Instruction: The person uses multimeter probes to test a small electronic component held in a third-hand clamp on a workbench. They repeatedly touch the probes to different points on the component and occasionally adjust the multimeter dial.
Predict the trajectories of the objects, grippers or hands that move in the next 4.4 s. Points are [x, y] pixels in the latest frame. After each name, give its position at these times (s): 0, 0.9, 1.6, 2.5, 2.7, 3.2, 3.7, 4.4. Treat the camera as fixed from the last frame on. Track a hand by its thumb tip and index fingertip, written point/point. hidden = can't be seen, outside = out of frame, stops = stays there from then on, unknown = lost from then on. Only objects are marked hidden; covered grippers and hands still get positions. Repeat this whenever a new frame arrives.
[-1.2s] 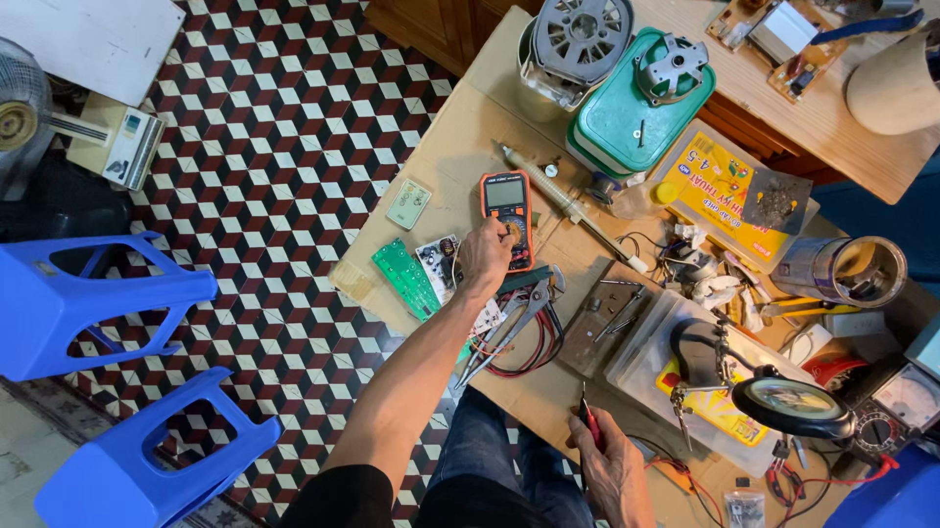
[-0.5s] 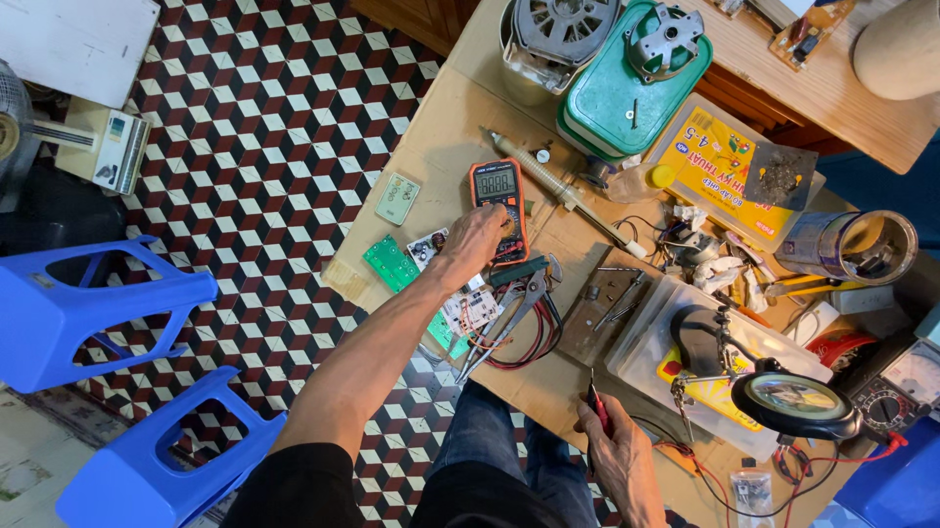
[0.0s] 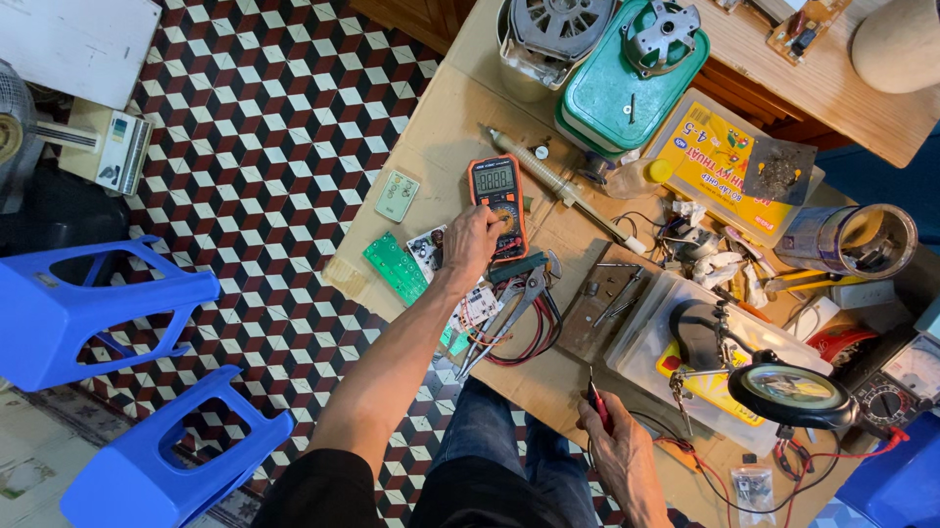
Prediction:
red and black test probes: [596, 405] [601, 432] [612, 455] [656, 449] [740, 513] [711, 516] [747, 521] [742, 483]
digital multimeter probes with red and black leads: [535, 323] [535, 323] [534, 390] [619, 433] [696, 471] outside outside outside
metal water pump pliers: [513, 311] [513, 311] [513, 311] [532, 316] [521, 288] [536, 302] stops
left hand: [501, 225]/[490, 222] [533, 391]/[525, 368] [541, 379]/[537, 374] [515, 363]/[504, 325] [512, 349]/[500, 308] [572, 426]/[588, 399] [661, 421]/[666, 427] [736, 516]/[743, 485]
right hand: [585, 405]/[585, 406] [588, 432]/[592, 442] [603, 451]/[595, 454] [619, 434]/[634, 399] [688, 478]/[709, 441] [682, 509]/[671, 475] outside/[700, 504] [731, 486]/[724, 460]

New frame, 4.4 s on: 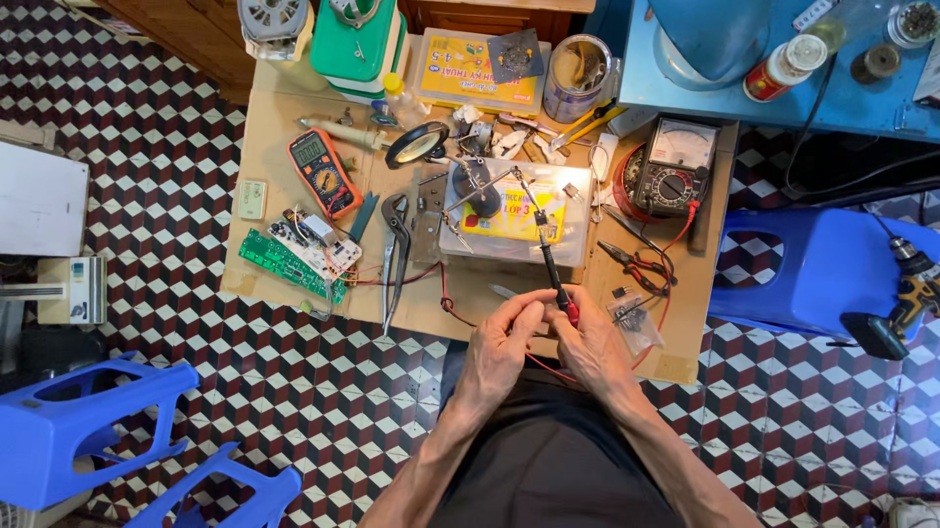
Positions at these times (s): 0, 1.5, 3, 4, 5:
red and black test probes: [567, 305] [559, 286] [535, 264] [542, 262] [543, 268]
digital multimeter probes with red and black leads: [555, 285] [558, 308] [501, 310] [505, 314] [506, 317]
left hand: [527, 313]/[542, 294] [543, 294]/[553, 297] [494, 296]/[504, 294] [500, 301]/[506, 299] [500, 307]/[509, 303]
right hand: [552, 308]/[550, 296] [569, 271]/[562, 263] [526, 241]/[504, 231] [533, 240]/[516, 238] [535, 244]/[517, 243]

